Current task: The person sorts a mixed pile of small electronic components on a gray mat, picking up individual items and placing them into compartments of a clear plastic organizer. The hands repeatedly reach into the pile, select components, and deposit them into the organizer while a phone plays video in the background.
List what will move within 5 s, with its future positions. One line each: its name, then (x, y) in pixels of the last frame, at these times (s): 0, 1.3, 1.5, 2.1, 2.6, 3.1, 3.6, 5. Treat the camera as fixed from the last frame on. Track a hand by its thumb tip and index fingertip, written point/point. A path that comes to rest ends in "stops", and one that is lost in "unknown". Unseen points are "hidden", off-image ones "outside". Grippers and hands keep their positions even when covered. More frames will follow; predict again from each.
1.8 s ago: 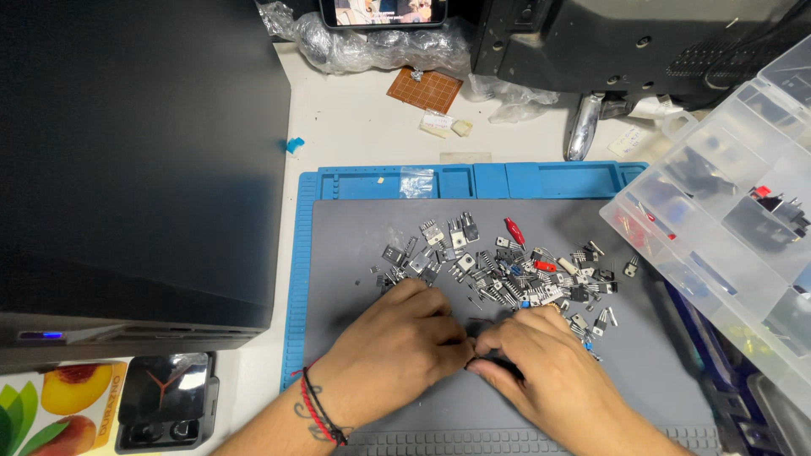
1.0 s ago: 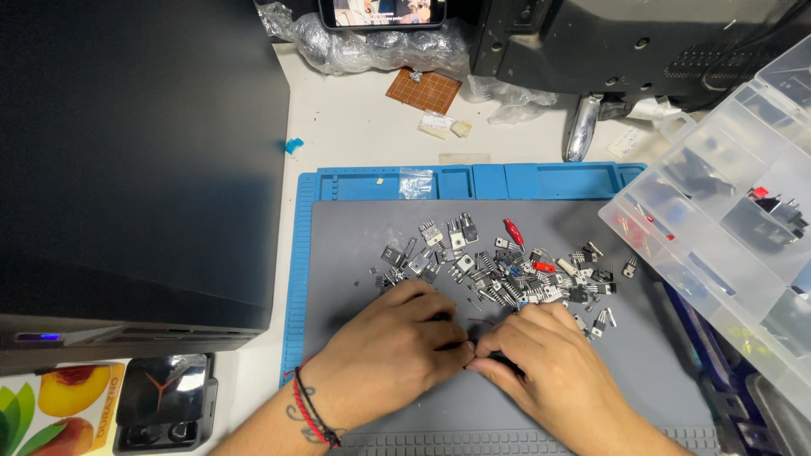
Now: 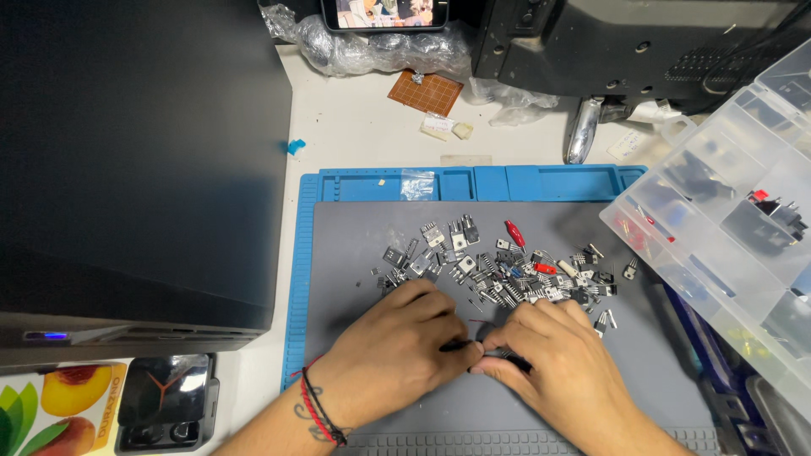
small black capacitor: hidden (473, 349) (471, 347) (518, 314) hidden hidden hidden (521, 326)
left hand: (479, 349)/(460, 350) (476, 346)/(453, 356) (474, 346)/(447, 359) (458, 330)/(449, 306) (369, 249)/(358, 219) (364, 266)/(374, 245) (438, 314)/(416, 305) (450, 319)/(463, 319)
right hand: (474, 367)/(492, 349) (476, 363)/(483, 353) (473, 368)/(482, 356) (533, 323)/(525, 313) (730, 365)/(755, 329) (748, 387)/(745, 343) (719, 381)/(710, 347) (533, 335)/(530, 318)

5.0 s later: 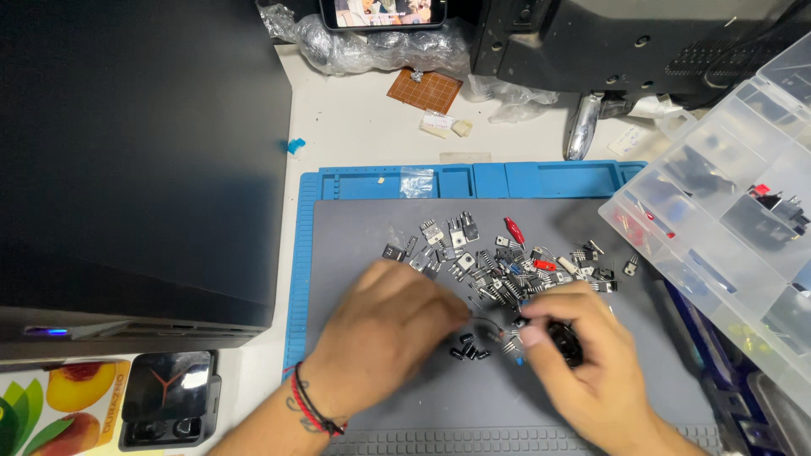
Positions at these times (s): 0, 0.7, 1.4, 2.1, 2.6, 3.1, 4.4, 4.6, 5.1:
small black capacitor: (521, 322) (493, 331) (481, 343) hidden hidden hidden hidden hidden hidden
left hand: (449, 315)/(462, 315) (431, 307)/(470, 294) (463, 357)/(455, 336) (480, 345)/(463, 350) (468, 336)/(459, 342) (476, 338)/(473, 340) (491, 355)/(480, 354) (485, 355)/(481, 348) (483, 343)/(501, 308)
right hand: (533, 331)/(530, 313) (504, 340)/(503, 331) (493, 350)/(488, 339) (489, 357)/(492, 350) (476, 379)/(472, 368) (493, 360)/(502, 358) (561, 299)/(573, 317) (646, 317)/(650, 299) (617, 375)/(614, 355)

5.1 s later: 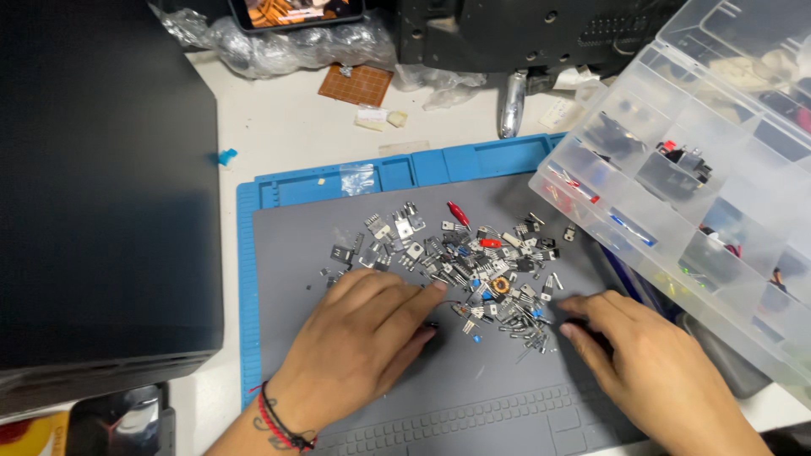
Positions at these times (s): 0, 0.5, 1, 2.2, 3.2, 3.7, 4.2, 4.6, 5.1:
left hand: (431, 328)/(443, 291) (434, 328)/(441, 303) (438, 332)/(440, 315) (396, 307)/(413, 284) (428, 341)/(411, 352) (401, 317)/(414, 303) (400, 312)/(413, 303) (408, 314)/(417, 307) (407, 313)/(417, 304)
right hand: (567, 337)/(563, 318) (531, 335)/(524, 309) (530, 327)/(511, 308) (457, 357)/(441, 346) (439, 360)/(445, 348) (545, 315)/(539, 288) (558, 360)/(554, 328) (539, 348)/(535, 328) (511, 331)/(506, 320)

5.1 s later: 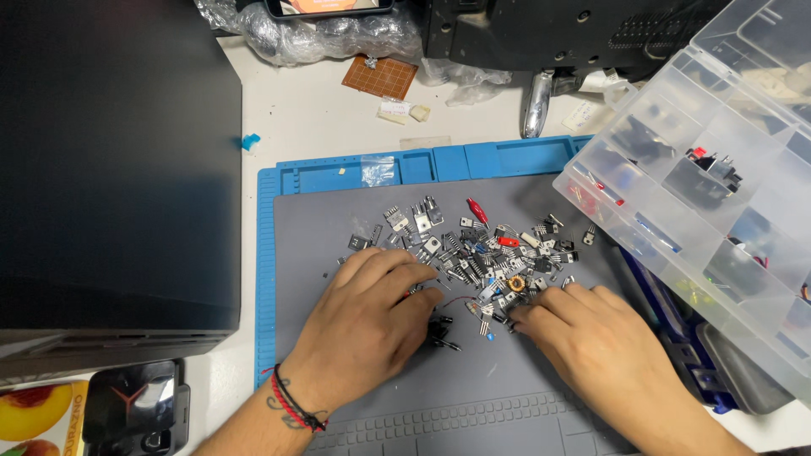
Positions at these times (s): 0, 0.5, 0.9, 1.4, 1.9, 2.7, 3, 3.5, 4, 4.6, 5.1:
left hand: (425, 307)/(435, 299) (425, 305)/(436, 298) (425, 305)/(435, 298) (423, 302)/(433, 295) (412, 295)/(422, 283) (409, 295)/(419, 284) (410, 295)/(420, 285) (411, 298)/(422, 288) (455, 370)/(456, 346) (459, 359)/(444, 350) (462, 364)/(450, 349)
right hand: (525, 333)/(520, 321) (524, 336)/(517, 323) (516, 336)/(527, 333) (488, 329)/(489, 310) (496, 326)/(493, 315) (434, 358)/(425, 351) (440, 351)/(420, 333) (428, 354)/(428, 332) (565, 357)/(565, 327) (556, 339)/(561, 326) (537, 318)/(542, 303)

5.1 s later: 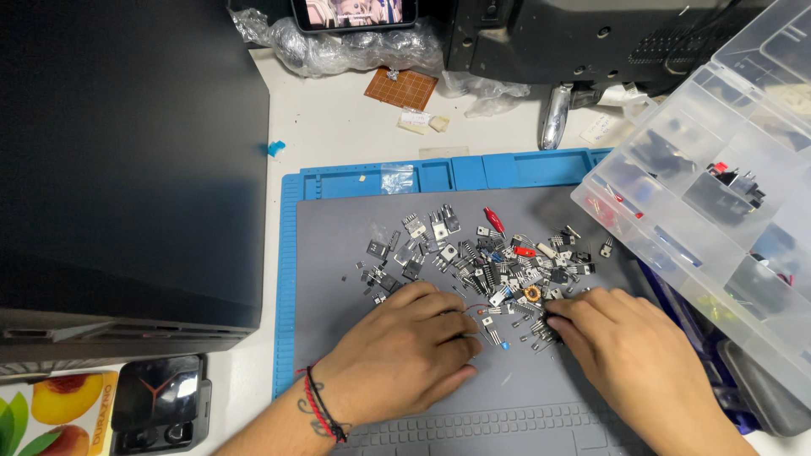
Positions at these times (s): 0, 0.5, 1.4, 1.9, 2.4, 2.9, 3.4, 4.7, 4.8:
left hand: (480, 368)/(467, 354) (476, 359)/(464, 348) (476, 352)/(458, 348) (471, 340)/(455, 337) (439, 302)/(437, 290) (441, 304)/(439, 295) (439, 299)/(436, 287) (468, 351)/(454, 341) (467, 349)/(457, 338)
right hand: (554, 328)/(559, 312) (557, 322)/(550, 304) (564, 321)/(544, 299) (561, 318)/(549, 288) (564, 305)/(563, 296) (560, 307)/(557, 282) (459, 361)/(461, 356) (598, 361)/(592, 342) (583, 362)/(579, 344)

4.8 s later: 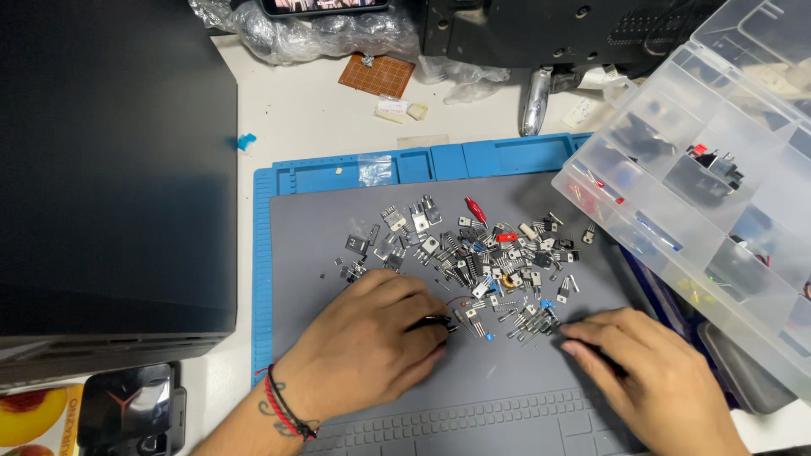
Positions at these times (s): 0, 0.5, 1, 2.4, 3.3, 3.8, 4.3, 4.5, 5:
small blue component: (545, 303) (545, 303) (545, 303) (545, 303) (545, 303) (545, 303) (544, 296) (507, 315) (473, 289)
left hand: (450, 346)/(440, 335) (447, 339)/(426, 340) (444, 338)/(426, 337) (422, 329)/(426, 312) (438, 353)/(420, 342) (449, 366)/(428, 361) (432, 321)/(413, 320) (423, 309)/(404, 310) (426, 315)/(407, 312)
right hand: (568, 351)/(564, 333) (557, 340)/(545, 322) (556, 345)/(543, 330) (435, 336)/(440, 339) (641, 296)/(651, 272) (578, 341)/(575, 319) (550, 315)/(561, 309) (515, 329)/(525, 317) (500, 293)/(504, 282)

